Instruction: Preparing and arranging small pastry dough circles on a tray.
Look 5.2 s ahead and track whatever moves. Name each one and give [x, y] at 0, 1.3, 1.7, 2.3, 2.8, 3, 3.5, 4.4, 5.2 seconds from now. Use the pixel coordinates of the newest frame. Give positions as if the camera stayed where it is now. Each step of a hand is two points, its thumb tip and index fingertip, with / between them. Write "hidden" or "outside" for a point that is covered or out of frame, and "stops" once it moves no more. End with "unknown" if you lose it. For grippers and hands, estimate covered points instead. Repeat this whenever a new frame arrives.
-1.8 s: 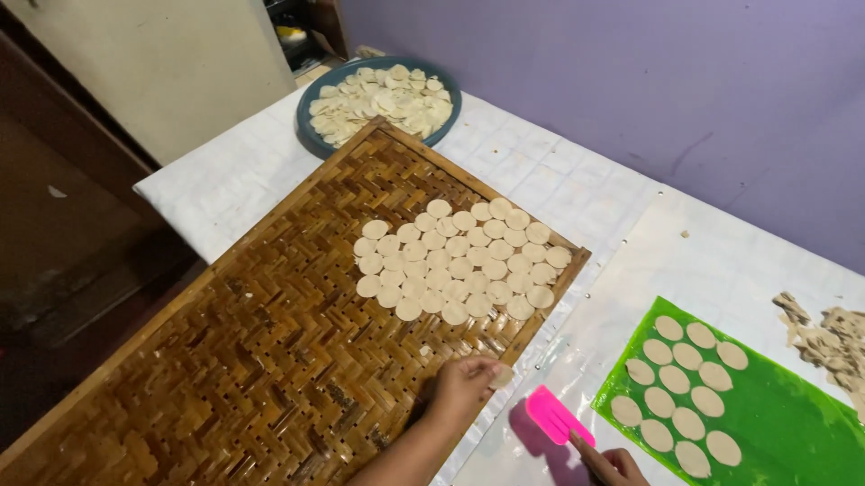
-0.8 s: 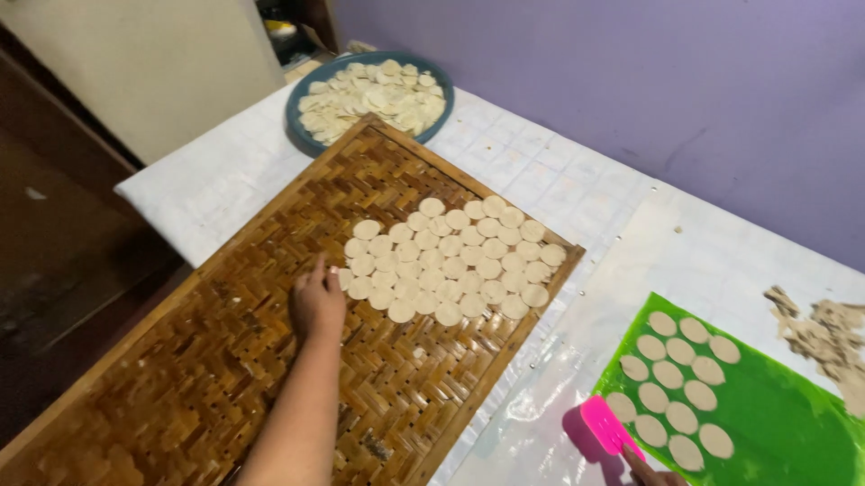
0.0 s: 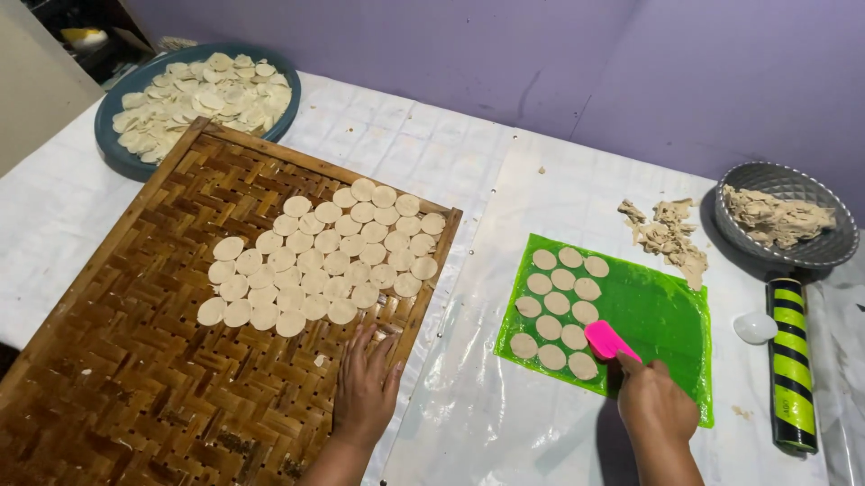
pink spatula: [607, 342] [462, 350] [515, 362] [592, 379] [670, 395] [648, 401] [621, 373] [459, 365] [582, 363]
dough circle: [585, 312] [383, 340] [223, 296] [210, 288] stops
dough circle: [597, 348] [597, 348] [597, 348] [597, 348] [597, 348] [597, 348] [605, 349] [423, 356] [404, 321]
left hand: [399, 364]/[391, 335] [375, 332]/[379, 330] [223, 292]/[226, 290] [204, 284]/[190, 278] [404, 355]/[380, 320] [419, 364]/[391, 321] [415, 362]/[389, 321] [420, 352]/[421, 349] [402, 307]/[402, 283]
right hand: [636, 373]/[620, 354] [505, 389]/[482, 365] unknown

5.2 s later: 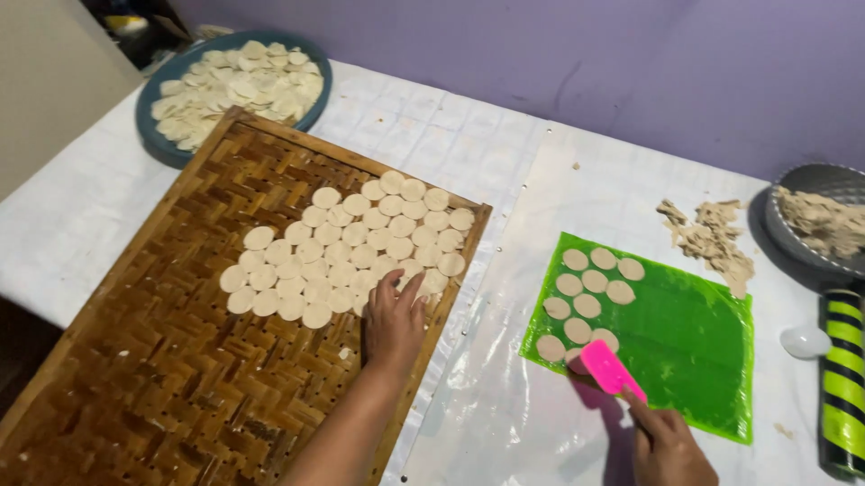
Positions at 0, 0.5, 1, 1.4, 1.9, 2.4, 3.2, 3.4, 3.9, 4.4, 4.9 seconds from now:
pink spatula: [607, 367] [639, 410] [623, 385] [498, 398] [498, 379] [546, 377] [623, 373] [618, 358] [495, 386] [518, 366] [604, 343]
dough circle: [426, 319] [416, 296] stops
dough circle: [611, 375] [611, 375] [611, 365] [474, 386] [410, 334] [391, 319] stops
dough circle: [605, 339] [605, 339] [605, 339] [605, 339] [605, 339] [605, 339] [605, 344] [603, 339] [469, 377] [386, 335] [371, 330]
left hand: [423, 304]/[423, 280] [455, 365]/[463, 349] [452, 360]/[459, 348] [466, 369]/[472, 371] [405, 331]/[406, 324] [382, 314]/[385, 300] [439, 355]/[442, 335] [449, 363]/[457, 346] [462, 364]/[467, 363] [381, 336]/[382, 331] [363, 332]/[355, 313]
right hand: [638, 428]/[627, 393] [675, 454]/[663, 431] [651, 438]/[638, 405] [544, 434]/[516, 400] [540, 424]/[521, 389] [589, 431]/[572, 397] [656, 409]/[636, 388] [640, 397]/[630, 376] [540, 425]/[513, 389] [557, 414]/[537, 379] [628, 391]/[621, 365]

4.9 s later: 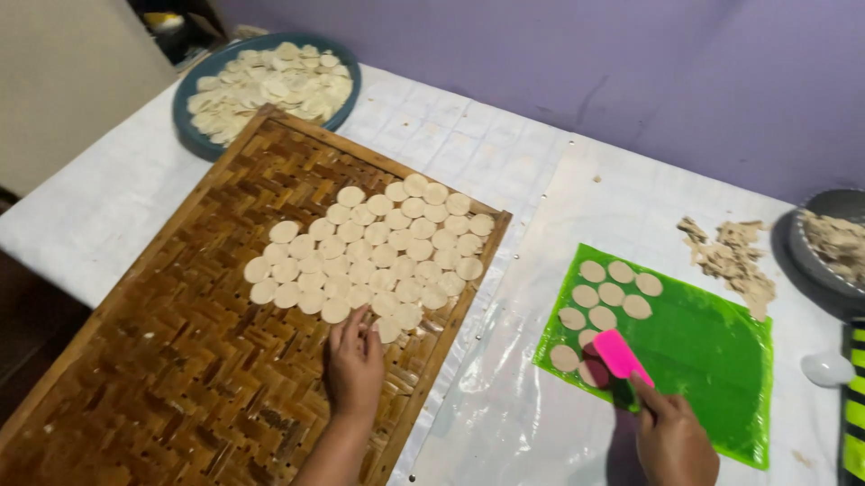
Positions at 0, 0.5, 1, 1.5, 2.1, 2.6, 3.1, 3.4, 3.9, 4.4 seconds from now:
pink spatula: [618, 355] [670, 310] [656, 290] [534, 328] [473, 366] [505, 374] [585, 343] [655, 302] [635, 289] [588, 284]
dough circle: [649, 283] [649, 283] [646, 273] [511, 313] [445, 356] [365, 318] stops
dough circle: [620, 271] [620, 271] [620, 271] [620, 271] [620, 271] [620, 271] [620, 271] [620, 271] [620, 271] [567, 266]
left hand: [378, 328]/[372, 309] [418, 352]/[415, 327] [417, 349]/[413, 326] [435, 338]/[436, 328] [441, 353]/[440, 348] [358, 325]/[358, 320] [380, 326]/[367, 301] [436, 367]/[431, 340] [434, 365]/[429, 338] [427, 347]/[428, 335]
right hand: [640, 405]/[634, 379] [696, 331]/[687, 328] [671, 316]/[666, 305] [568, 371]/[557, 342] [523, 407]/[494, 381] [541, 413]/[525, 389] [609, 397]/[602, 366] [675, 332]/[668, 320] [661, 300]/[663, 303] [611, 332]/[603, 307]

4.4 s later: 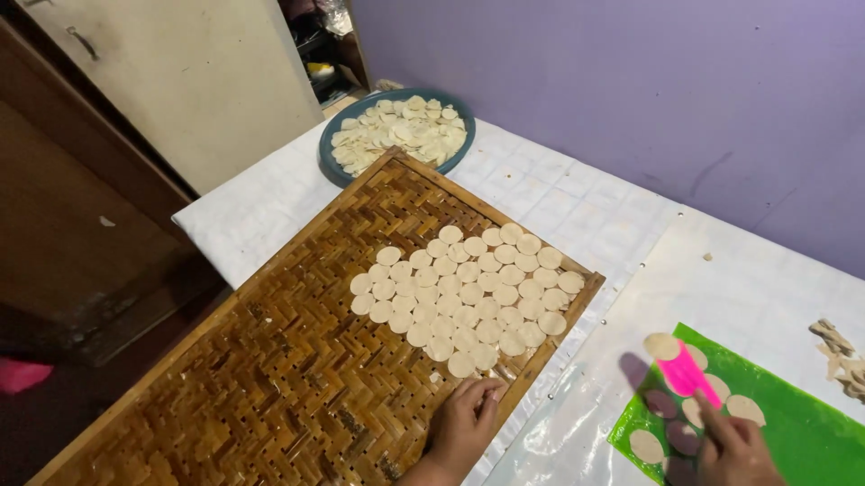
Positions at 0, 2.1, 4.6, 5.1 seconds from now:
dough circle: [661, 346] [363, 255] stops
dough circle: [745, 410] [745, 410] [363, 298] [346, 270]
left hand: [499, 393]/[500, 381] [398, 275]/[377, 254] [361, 298]/[361, 292] [341, 265]/[343, 261]

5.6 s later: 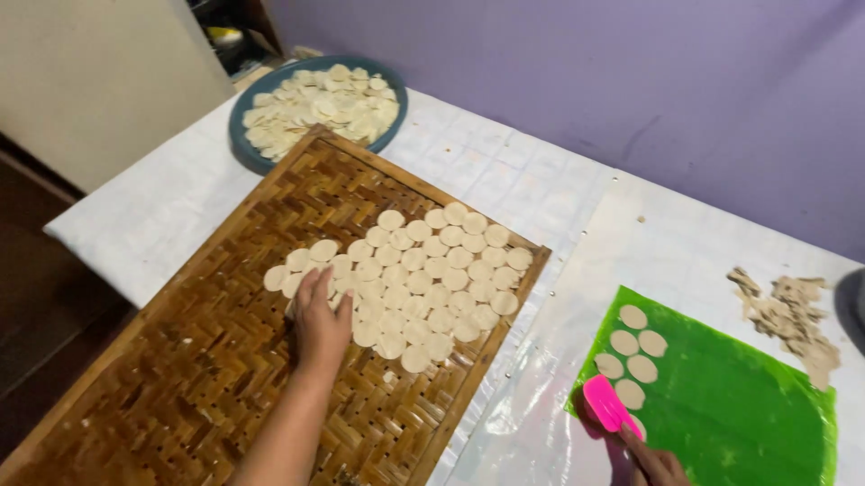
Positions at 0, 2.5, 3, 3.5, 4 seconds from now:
pink spatula: [607, 405] hidden hidden hidden [672, 385]
dough circle: [642, 369] [338, 243] [345, 242] [340, 249] [340, 249]
left hand: [350, 296]/[330, 271] [343, 243]/[344, 237] [344, 233]/[347, 228] [373, 259]/[351, 227] [486, 401]/[461, 350]

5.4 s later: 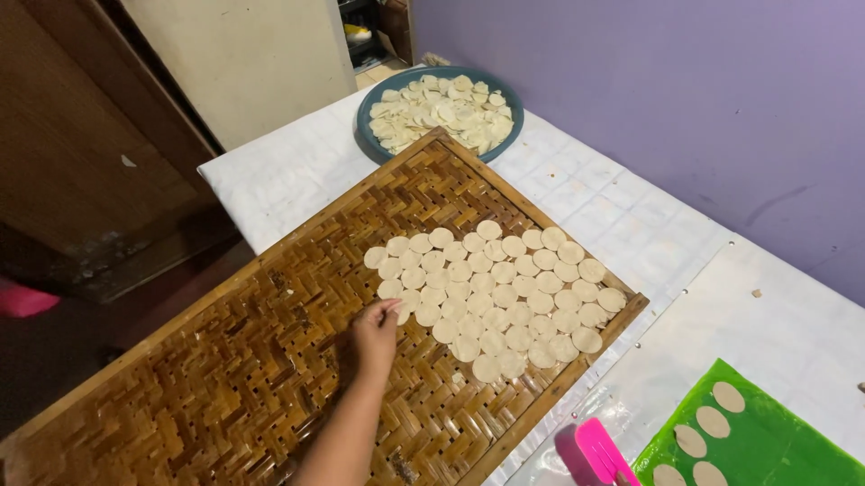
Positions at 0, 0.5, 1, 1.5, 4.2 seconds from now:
pink spatula: hidden hidden outside [744, 478] hidden
dough circle: [401, 312] [363, 281] [379, 280] [373, 287] hidden
dough circle: [712, 421] [712, 421] [712, 421] [712, 421] [382, 236]
left hand: [396, 310]/[398, 303] [357, 276]/[358, 273] [386, 288]/[376, 268] [528, 423]/[536, 392] [407, 262]/[393, 243]

